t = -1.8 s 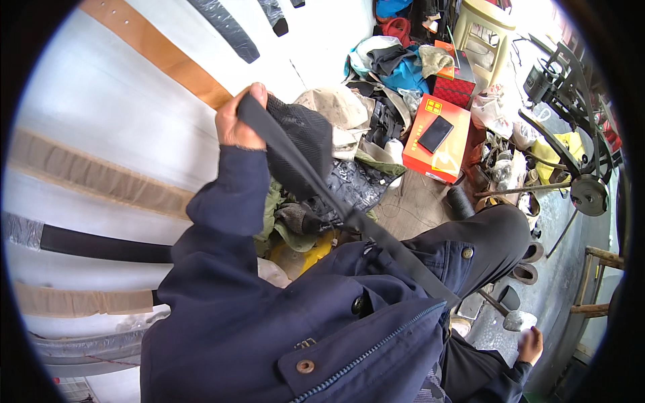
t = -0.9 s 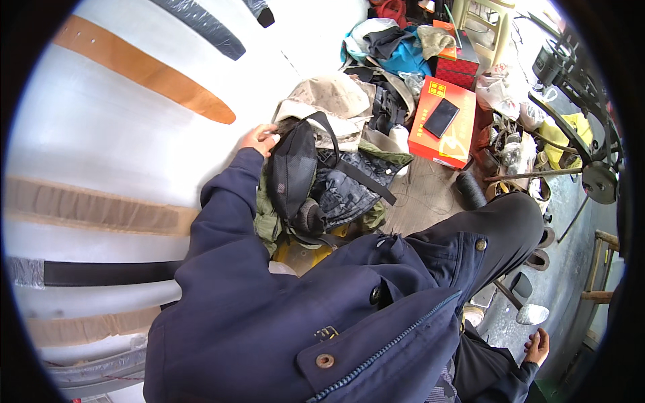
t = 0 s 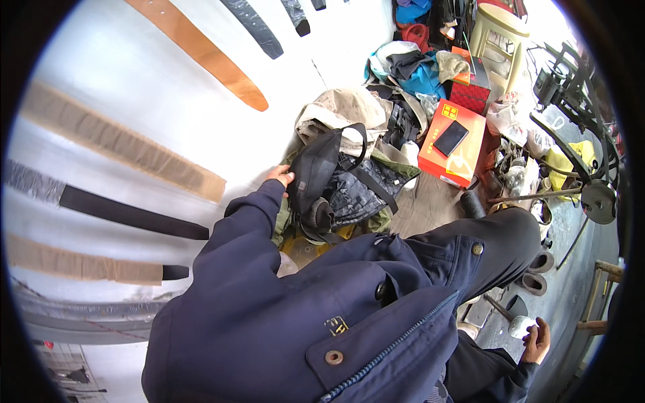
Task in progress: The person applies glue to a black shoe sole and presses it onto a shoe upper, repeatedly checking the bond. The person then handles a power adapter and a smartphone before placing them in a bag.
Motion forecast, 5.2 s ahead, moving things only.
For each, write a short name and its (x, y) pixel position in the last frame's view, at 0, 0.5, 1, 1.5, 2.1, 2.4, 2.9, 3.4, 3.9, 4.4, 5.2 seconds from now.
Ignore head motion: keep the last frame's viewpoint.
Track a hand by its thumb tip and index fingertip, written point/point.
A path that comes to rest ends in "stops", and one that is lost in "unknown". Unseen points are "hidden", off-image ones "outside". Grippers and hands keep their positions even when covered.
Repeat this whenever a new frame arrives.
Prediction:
black waist bag with strap: (315, 169) (330, 172) (331, 179) (338, 172) (348, 173) (345, 169) (347, 168) (341, 184) (331, 170) (346, 165) (341, 173)
left hand: (293, 173)/(288, 166) (313, 189)/(297, 169) (302, 209)/(299, 208) (301, 207)/(300, 207) (301, 209)/(301, 202) (311, 207)/(308, 202) (314, 206)/(310, 200) (308, 206)/(300, 208) (318, 181)/(314, 165) (342, 192)/(342, 185) (329, 190)/(317, 157)
right hand: (534, 328)/(537, 319) (525, 339)/(527, 332) (538, 285)/(538, 276) (317, 220)/(308, 203) (312, 210)/(312, 204) (308, 204)/(309, 199) (306, 199)/(310, 195) (380, 159)/(386, 163) (354, 145)/(356, 149) (380, 157)/(387, 160) (419, 199)/(421, 187)

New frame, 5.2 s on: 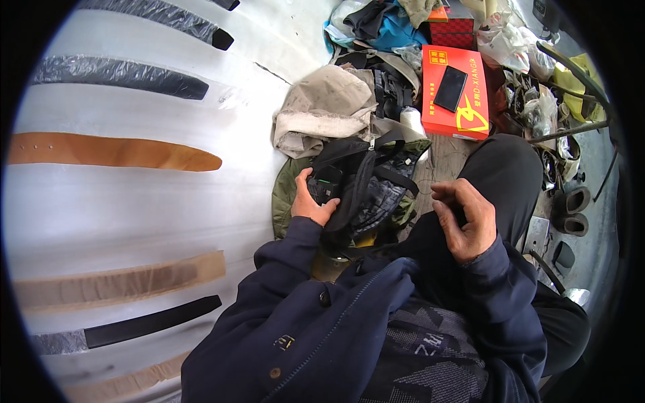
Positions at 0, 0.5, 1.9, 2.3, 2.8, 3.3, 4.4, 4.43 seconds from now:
black smartphone: (450, 89) (450, 89) (450, 89) (450, 89) (450, 89) (450, 89) (485, 70) (496, 79)
left hand: (336, 201)/(310, 170) (334, 195)/(319, 167) (469, 236)/(480, 232) (482, 211)/(489, 211) (486, 206)/(493, 206) (453, 106)/(456, 100) (467, 76)/(466, 65) (478, 88)/(477, 76)

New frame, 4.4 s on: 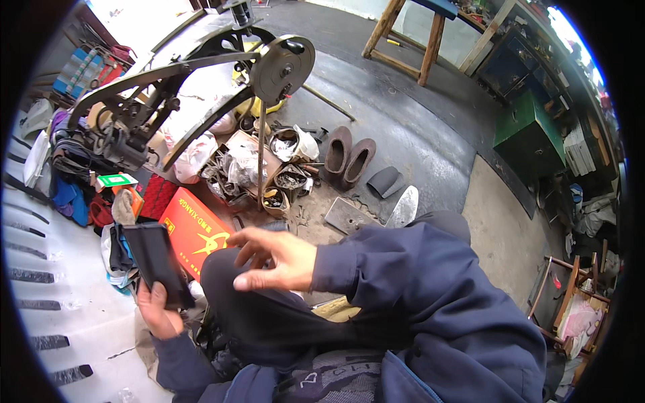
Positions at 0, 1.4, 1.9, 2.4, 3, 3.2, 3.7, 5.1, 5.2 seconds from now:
black smartphone: (159, 266) (298, 313) (297, 324) (290, 327) (296, 322) (299, 323) (309, 366) hidden hidden
left hand: (162, 285)/(159, 269) (285, 329)/(304, 312) (290, 341)/(298, 321) (281, 341)/(299, 319) (285, 338)/(304, 319) (288, 342)/(301, 322) (207, 373)/(222, 371) (200, 351)/(212, 351) (206, 348)/(217, 348)
right hand: (242, 284)/(235, 244) (320, 311)/(287, 285) (325, 323)/(292, 293) (318, 334)/(277, 296) (318, 323)/(280, 289) (320, 323)/(283, 296) (312, 380)/(287, 368) outside outside

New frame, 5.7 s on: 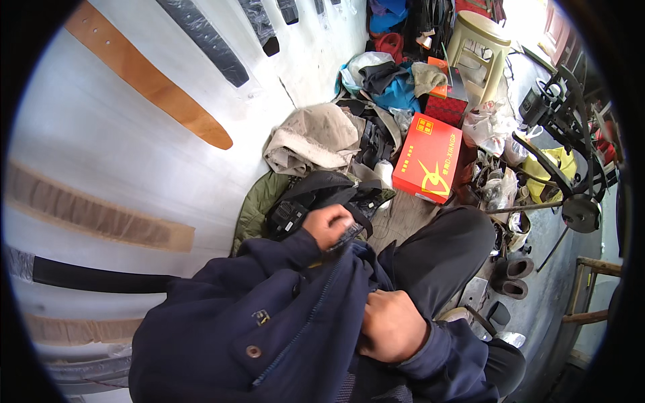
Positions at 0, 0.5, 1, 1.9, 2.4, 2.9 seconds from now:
black waist bag with strap: (307, 198) (326, 208) (315, 200) (316, 195) (315, 191) (315, 188)
left hand: (349, 220)/(349, 220) (312, 191)/(315, 190) (302, 198)/(302, 198) (307, 186)/(307, 180) (309, 190)/(305, 185) (304, 187)/(297, 183)
right hand: (351, 329)/(358, 316) (463, 296)/(457, 291) (448, 297)/(447, 293) (451, 304)/(449, 299) (483, 305)/(487, 295) unknown

